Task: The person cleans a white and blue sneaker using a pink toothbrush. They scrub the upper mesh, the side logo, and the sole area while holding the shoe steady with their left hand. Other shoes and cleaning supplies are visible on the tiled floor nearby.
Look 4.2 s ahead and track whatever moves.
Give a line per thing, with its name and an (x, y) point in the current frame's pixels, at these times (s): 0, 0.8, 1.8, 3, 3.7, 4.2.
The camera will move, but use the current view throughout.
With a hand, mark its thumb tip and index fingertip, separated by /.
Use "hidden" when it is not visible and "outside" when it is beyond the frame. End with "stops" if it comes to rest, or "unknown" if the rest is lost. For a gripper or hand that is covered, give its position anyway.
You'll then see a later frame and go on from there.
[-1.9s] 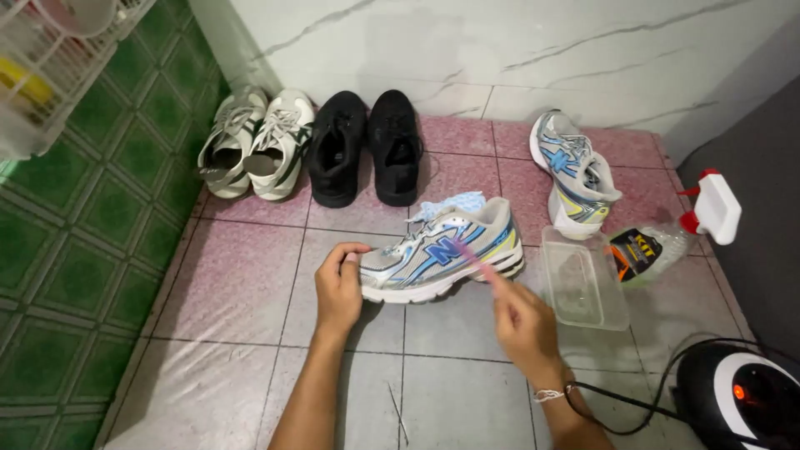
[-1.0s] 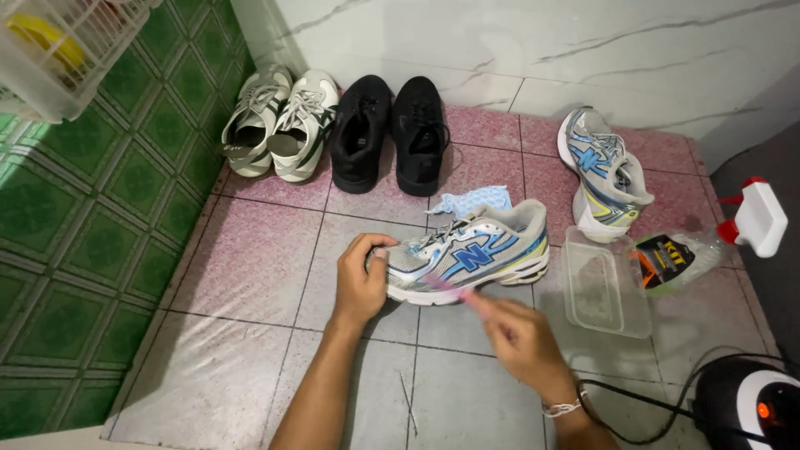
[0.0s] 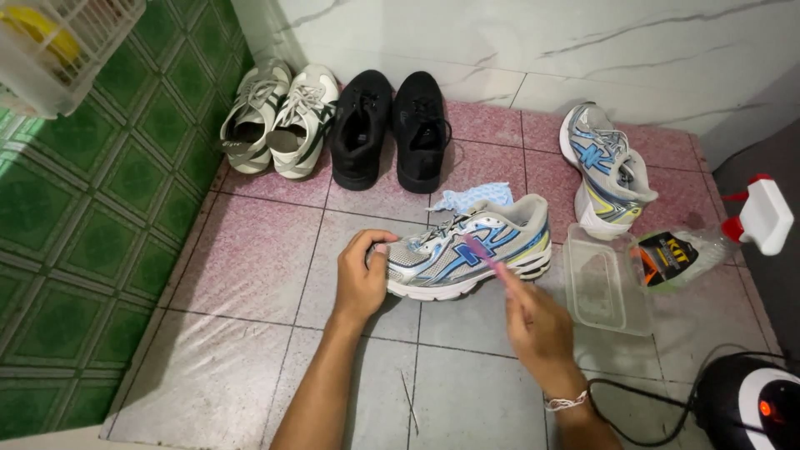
pink toothbrush: (494, 262) (486, 269) (477, 279) (464, 295) stops
right hand: (513, 298)/(503, 264) (511, 302)/(496, 269) (497, 313)/(481, 281) (485, 319)/(471, 290) (493, 319)/(476, 290) (494, 317)/(474, 287)

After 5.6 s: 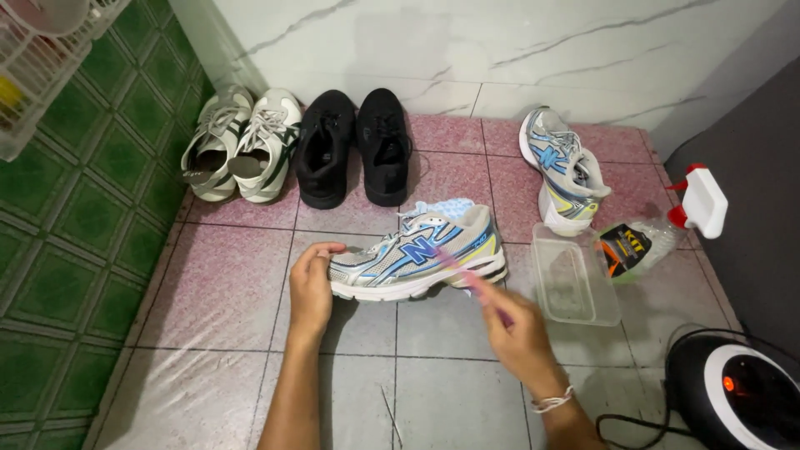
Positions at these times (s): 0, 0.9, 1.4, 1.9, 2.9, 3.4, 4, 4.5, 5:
pink toothbrush: (462, 273) (471, 270) (483, 266) (482, 258) (471, 265) (443, 289) (470, 263) (481, 266) (498, 265)
right hand: (484, 304)/(472, 274) (493, 301)/(480, 267) (497, 297)/(488, 266) (503, 293)/(490, 260) (492, 300)/(478, 264) (466, 319)/(449, 283) (491, 296)/(481, 266) (496, 295)/(487, 264) (506, 285)/(500, 256)

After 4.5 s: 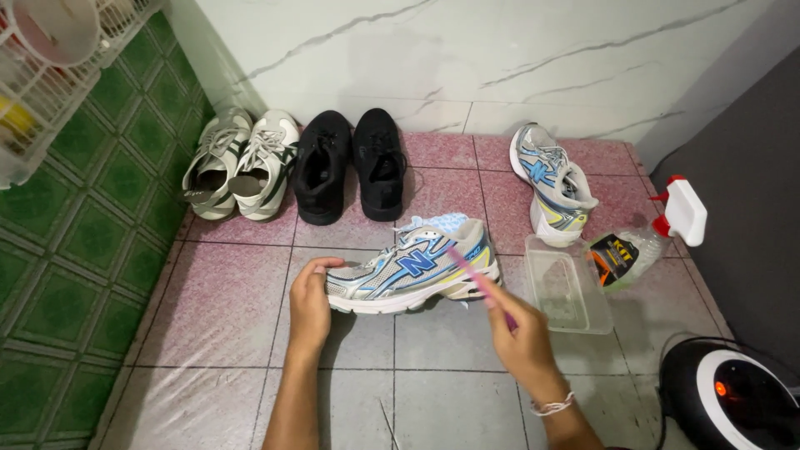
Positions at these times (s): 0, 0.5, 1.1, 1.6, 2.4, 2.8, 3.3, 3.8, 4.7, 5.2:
white and blue sneaker: (414, 267) (414, 268) (414, 268) (418, 271) (417, 273) (418, 274) (417, 271) (419, 286) (414, 323) (420, 316)
pink toothbrush: (476, 278) (493, 277) (476, 274) (473, 274) (454, 289) (458, 288) (495, 275) (473, 294) (503, 368) (607, 337)
left hand: (319, 271)/(345, 264) (320, 273)/(345, 265) (319, 272)/(345, 265) (327, 275)/(349, 267) (325, 273)/(349, 268) (327, 271)/(349, 267) (325, 270)/(348, 267) (362, 307)/(359, 279) (337, 344)/(351, 329) (338, 337)/(347, 335)
right hand: (492, 306)/(482, 275) (501, 296)/(494, 268) (500, 309)/(483, 275) (493, 306)/(482, 275) (479, 318)/(463, 289) (480, 314)/(466, 286) (504, 297)/(499, 270) (489, 319)/(480, 290) (502, 381)/(498, 353) (608, 374)/(612, 331)

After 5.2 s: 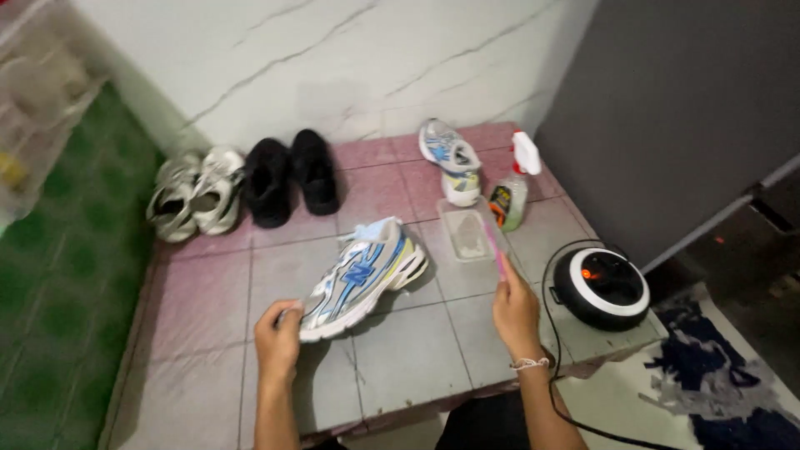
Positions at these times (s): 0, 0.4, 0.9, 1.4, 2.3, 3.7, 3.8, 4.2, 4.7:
white and blue sneaker: (360, 280) (359, 265) (347, 256) (291, 247) (352, 253) stops
pink toothbrush: (499, 259) (481, 256) (426, 241) (405, 208) (486, 250) (368, 271) (388, 245) (371, 267) (393, 250)
blue and white patterned cloth: (371, 230) (371, 230) (371, 230) (383, 236) (398, 200) stops
left hand: (296, 311)/(304, 308) (299, 281)/(303, 278) (278, 264)/(285, 264) (217, 283)/(228, 289) (280, 275)/(284, 277) (289, 272)/(298, 265) stops
right hand: (505, 284)/(501, 254) (493, 281)/(486, 256) (433, 256)/(435, 231) (371, 244)/(409, 206) (500, 286)/(489, 253) (393, 284)/(373, 270) (404, 264)/(392, 245) (395, 281)/(379, 264) (410, 269)/(400, 252)

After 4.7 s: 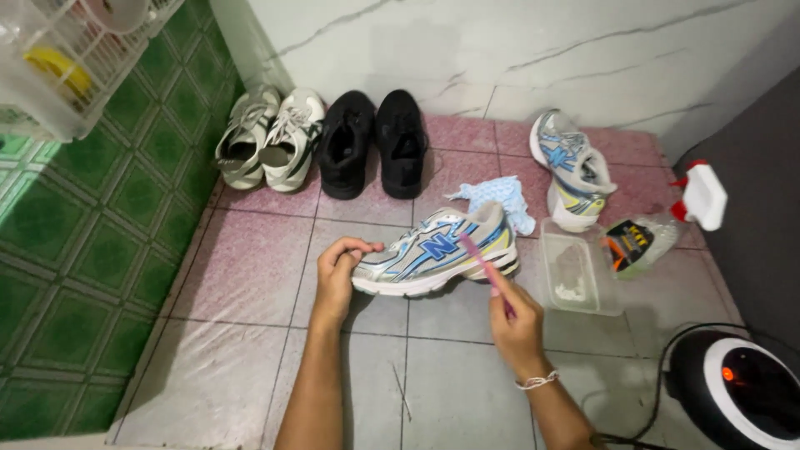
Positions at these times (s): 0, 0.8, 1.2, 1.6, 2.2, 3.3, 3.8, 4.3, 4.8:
white and blue sneaker: (438, 251) (434, 249) (435, 252) (435, 252) (436, 250) (440, 266) stops
pink toothbrush: (482, 262) (502, 265) (514, 253) (471, 276) (481, 264) (442, 296) (446, 286) (446, 289) (430, 299)
left hand: (360, 254)/(374, 251) (359, 252)/(374, 251) (360, 254)/(374, 252) (359, 253)/(373, 251) (358, 254)/(372, 249) (368, 262)/(381, 255) (365, 267)/(383, 254) stops
right hand: (496, 291)/(491, 269) (503, 287)/(499, 264) (518, 278)/(517, 250) (494, 294)/(485, 274) (494, 290)/(486, 263) (464, 318)/(446, 294) (467, 312)/(452, 283) (467, 314)/(452, 287) (455, 327)/(435, 296)

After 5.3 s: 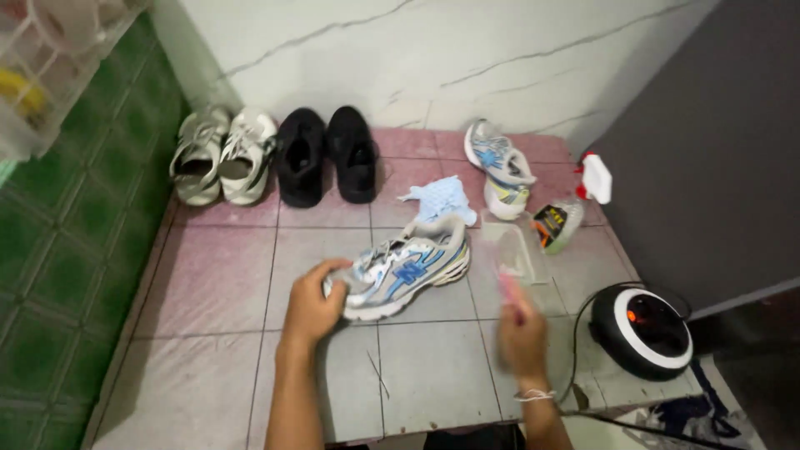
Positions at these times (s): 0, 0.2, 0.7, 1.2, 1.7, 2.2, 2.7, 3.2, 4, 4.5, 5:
white and blue sneaker: (406, 270) (409, 278) (400, 284) (400, 287) (400, 291) stops
pink toothbrush: (508, 284) (541, 269) (418, 340) (430, 339) (428, 335) (423, 345) (423, 340) (418, 336) (427, 334) (413, 353) (528, 271)
left hand: (338, 285)/(351, 265) (348, 304)/(358, 281) (379, 356)/(359, 314) (380, 361)/(359, 317) (393, 369)/(358, 315) (393, 369)/(354, 313) (391, 371)/(354, 311) (381, 365)/(350, 305) (376, 364)/(352, 311) (372, 361)/(351, 309) (389, 358)/(345, 305)
right hand: (510, 305)/(505, 278) (543, 303)/(546, 277) (439, 361)/(421, 341) (443, 357)/(431, 347) (447, 354)/(429, 334) (443, 362)/(424, 344) (445, 361)/(428, 343) (442, 360)/(425, 340) (446, 353)/(432, 332) (435, 367)/(417, 349) (528, 299)/(529, 276)

